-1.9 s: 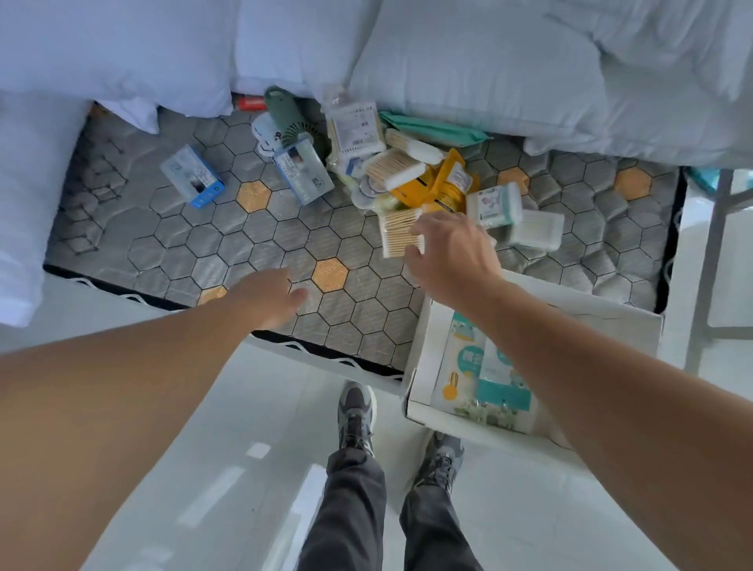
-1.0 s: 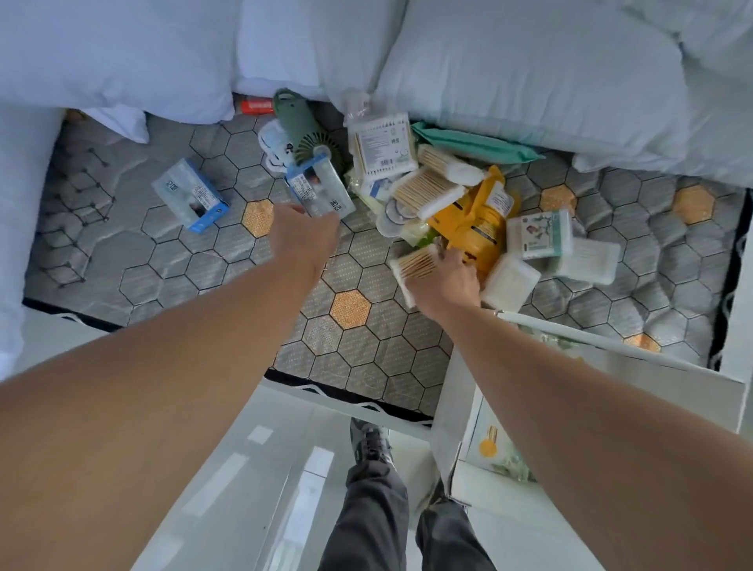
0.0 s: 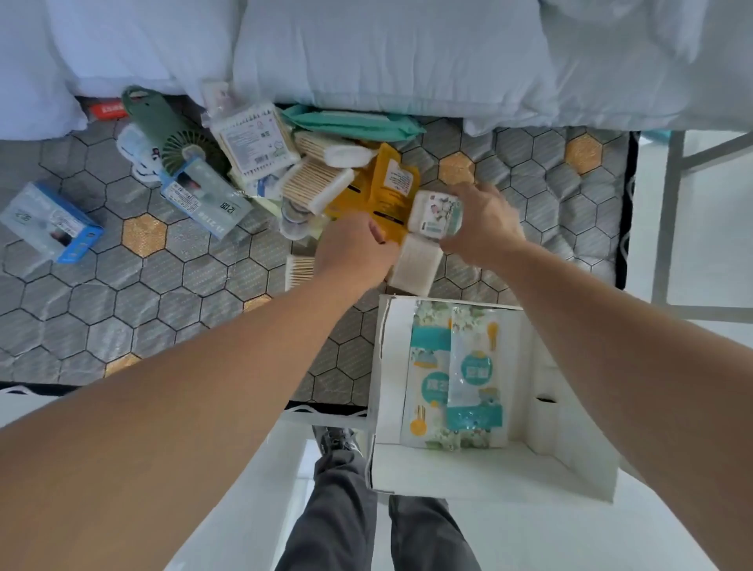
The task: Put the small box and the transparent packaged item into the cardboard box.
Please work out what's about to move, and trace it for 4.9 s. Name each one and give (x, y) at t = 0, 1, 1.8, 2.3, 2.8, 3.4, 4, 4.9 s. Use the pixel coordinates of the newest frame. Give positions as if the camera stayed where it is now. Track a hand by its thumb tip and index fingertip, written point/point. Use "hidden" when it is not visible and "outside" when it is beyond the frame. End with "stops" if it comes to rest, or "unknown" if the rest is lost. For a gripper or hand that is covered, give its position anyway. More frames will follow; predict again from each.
small white floss box with teal label: (437, 215) (578, 227) (606, 356) (551, 363) (547, 335) stops
small white floss box with teal label: (415, 265) (502, 205) (522, 351) (486, 370) (492, 387) (550, 378) (551, 375) (548, 381)
left hand: (391, 242)/(382, 238) (491, 244)/(489, 173) (531, 357)/(518, 337) (490, 377)/(478, 361) (495, 392)/(481, 376) (553, 379)/(530, 362) (536, 370)/(529, 358) (449, 255)/(449, 239)
right hand: (440, 243)/(451, 189) (595, 228)/(581, 223) (604, 366)/(586, 339) (555, 365)/(537, 368) (550, 342)/(527, 362) (549, 386)/(522, 388) (532, 387)/(531, 394) (507, 225)/(516, 237)

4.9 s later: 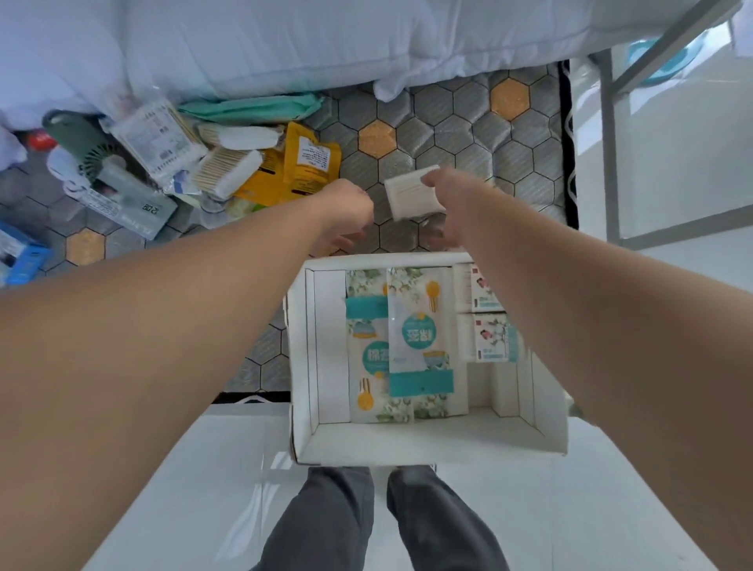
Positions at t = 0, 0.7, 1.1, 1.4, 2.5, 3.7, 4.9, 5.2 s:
small white floss box with teal label: (414, 193) (418, 224) (417, 220) (464, 147) (479, 391) (492, 390) stops
clear pack of cotton swabs: (250, 282) (250, 282) (250, 282) (250, 282) (250, 282) (250, 282) (249, 270) (232, 246)
left hand: (366, 221)/(371, 206) (408, 167)/(396, 184) (392, 210)/(398, 205) (382, 181)/(385, 201) (466, 400)/(456, 380) (420, 359)/(409, 319) (251, 323)/(243, 256) (225, 257)/(218, 239)
right hand: (420, 179)/(440, 193) (385, 218)/(398, 190) (401, 220)/(424, 222) (448, 132)/(456, 151) (582, 313)/(593, 364) (568, 310)/(541, 368) (273, 287)/(278, 285) (224, 251)/(229, 251)

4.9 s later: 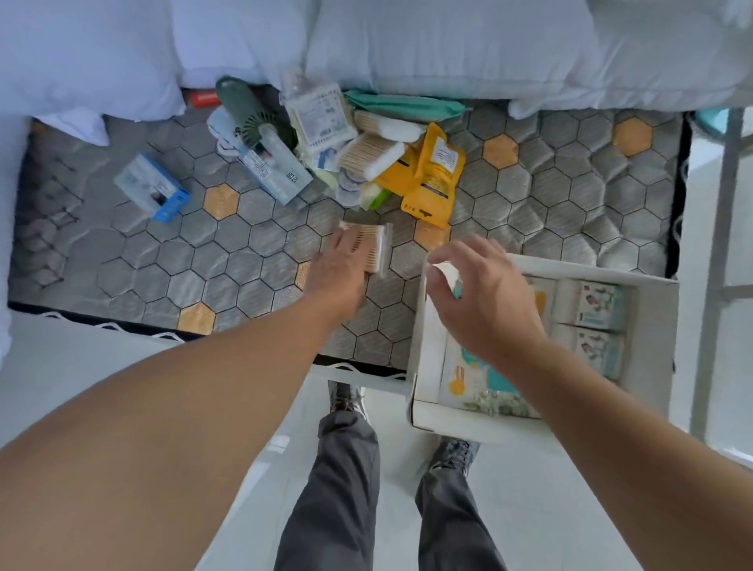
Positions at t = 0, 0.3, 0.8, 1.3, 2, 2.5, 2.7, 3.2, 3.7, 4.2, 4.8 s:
clear pack of cotton swabs: (366, 247) (361, 222) (368, 202) (443, 199) (491, 204) (591, 288) (593, 304) (570, 350) (537, 359) (457, 342) (445, 336)
clear pack of cotton swabs: (372, 155) (372, 155) (372, 155) (377, 147) (417, 161) (515, 275) (501, 301) (462, 293) stops
left hand: (360, 295)/(366, 234) (358, 231)/(351, 214) (332, 184)/(344, 197) (364, 158)/(367, 132) (406, 147)/(412, 155) (526, 294)/(514, 268) (493, 308)/(509, 324) (470, 307)/(476, 312) (452, 305)/(468, 315) (455, 383)/(453, 357) (461, 395)/(455, 371)
right hand: (436, 264)/(435, 263) (391, 225)/(389, 226) (360, 204)/(387, 196) (437, 206)/(455, 201) (480, 213)/(482, 204) (598, 304)/(576, 286) (596, 319)/(591, 311) (578, 366)/(582, 361) (546, 372)/(541, 362) (472, 360)/(471, 364) (474, 346)/(480, 328)

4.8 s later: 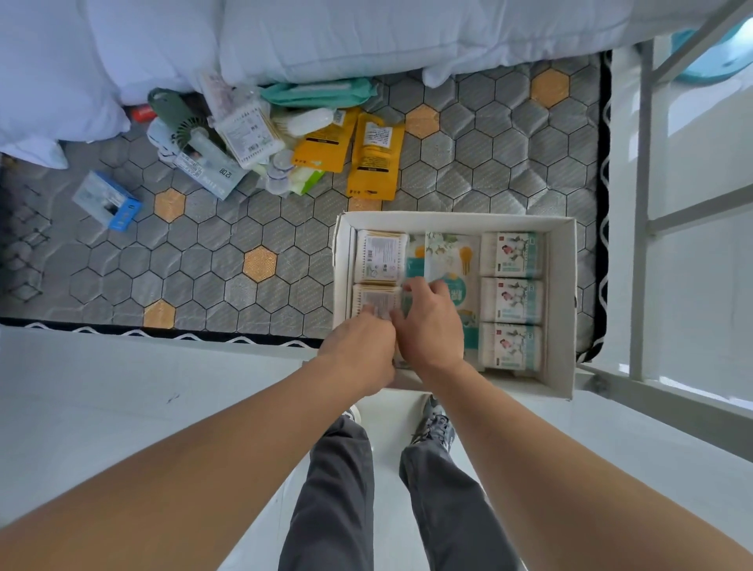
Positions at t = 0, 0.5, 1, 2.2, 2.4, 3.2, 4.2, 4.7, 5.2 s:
clear pack of cotton swabs: (248, 133) (248, 133) (248, 133) (239, 137) (269, 131) (394, 218) (404, 347) stops
clear pack of cotton swabs: (306, 121) (306, 121) (306, 121) (314, 143) (346, 132) (454, 180) (451, 331) (439, 350) (441, 353)
left hand: (383, 352)/(382, 332) (389, 264)/(387, 277) (234, 157)/(229, 169) (229, 129)/(245, 136) (268, 125)/(282, 128) (397, 227)/(392, 190) (409, 339)/(401, 319) (410, 343)/(399, 325) (400, 333)/(408, 322)
right hand: (399, 308)/(406, 291) (411, 268)/(416, 277) (336, 153)/(339, 163) (318, 142)/(294, 122) (345, 81)/(327, 110) (452, 178)/(447, 138) (454, 326)/(457, 307) (424, 348)/(433, 315) (435, 333)/(428, 324)

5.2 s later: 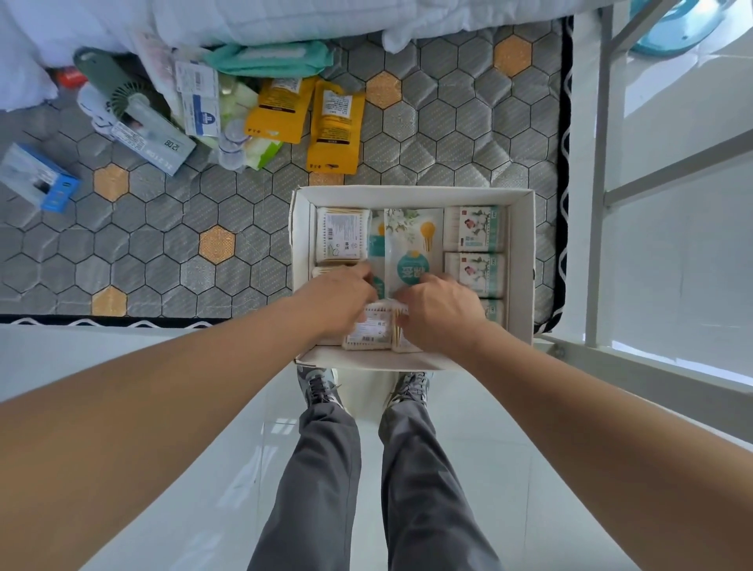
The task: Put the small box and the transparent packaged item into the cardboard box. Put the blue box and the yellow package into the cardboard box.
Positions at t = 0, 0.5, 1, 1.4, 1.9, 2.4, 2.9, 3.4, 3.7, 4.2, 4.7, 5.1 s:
blue and grey box: (39, 178) (39, 178) (39, 178) (39, 178) (39, 178) (38, 168) (151, 209) (175, 237) (179, 231) (204, 159) (351, 227) (357, 242)
blue and grey box: (159, 140) (159, 140) (159, 140) (159, 140) (159, 140) (152, 132) (158, 163) (214, 198) (220, 186) (260, 103) (402, 179) (431, 256)
left hand: (364, 311)/(373, 300) (367, 314)/(371, 297) (330, 199)/(334, 209) (175, 242)/(170, 252) (39, 177)/(35, 197) (45, 161)/(41, 176) (142, 229)/(125, 201) (178, 260)/(148, 226) (175, 229)/(166, 224) (200, 171)/(203, 148) (351, 252)/(352, 228) (346, 251)/(334, 239)
right hand: (399, 310)/(393, 301) (397, 301)/(402, 302) (375, 250)/(380, 238) (264, 171)/(263, 170) (127, 175)/(126, 118) (124, 152)/(151, 106) (137, 140)/(126, 160) (192, 187)/(210, 197) (193, 187)/(221, 183) (230, 100)/(258, 90) (388, 173)/(384, 173) (423, 252)/(426, 248)

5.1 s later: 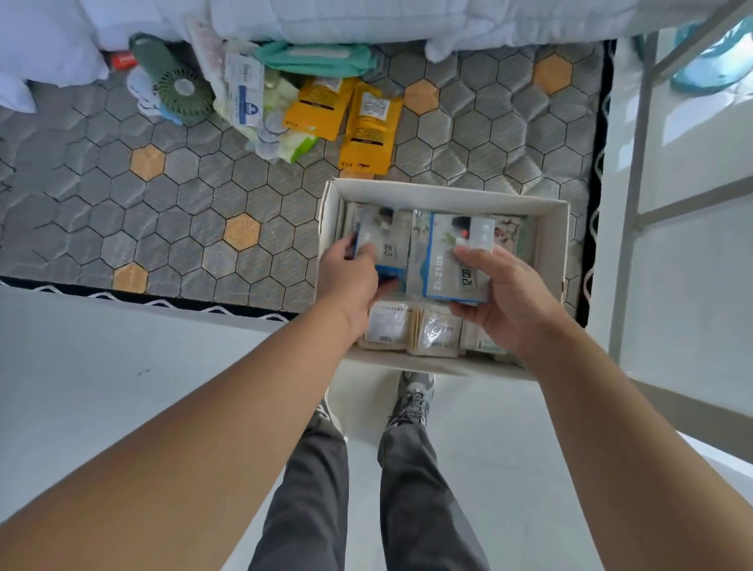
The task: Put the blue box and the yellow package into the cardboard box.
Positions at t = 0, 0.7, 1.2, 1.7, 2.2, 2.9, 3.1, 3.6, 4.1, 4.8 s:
blue and grey box: (382, 240) (363, 228) stops
blue and grey box: (459, 258) (417, 272) (366, 295) (363, 295) (367, 298) (354, 298) stops
yellow pouch package: (319, 107) (319, 107) (319, 107) (319, 107) (319, 107) (319, 107) (319, 107) (332, 106) (321, 56) (394, 115)
yellow pouch package: (371, 130) (371, 130) (371, 130) (371, 130) (371, 130) (371, 130) (371, 130) (357, 132) (389, 96) (464, 109)
left hand: (372, 246)/(360, 234) (351, 273)/(361, 266) (369, 337)/(359, 279) (337, 326)/(345, 283) (374, 325)/(353, 276) (292, 143)/(292, 110) (303, 141)/(310, 89) (303, 124)/(323, 84) (318, 60)/(310, 76) (415, 136)/(420, 120)
right hand: (453, 252)/(456, 249) (411, 266)/(419, 266) (369, 283)/(374, 309) (363, 288)/(365, 298) (365, 287)/(385, 289) (386, 125)/(382, 107) (410, 152)/(381, 105) (368, 136)/(352, 111) (387, 103)/(393, 94) (451, 110)/(431, 116)

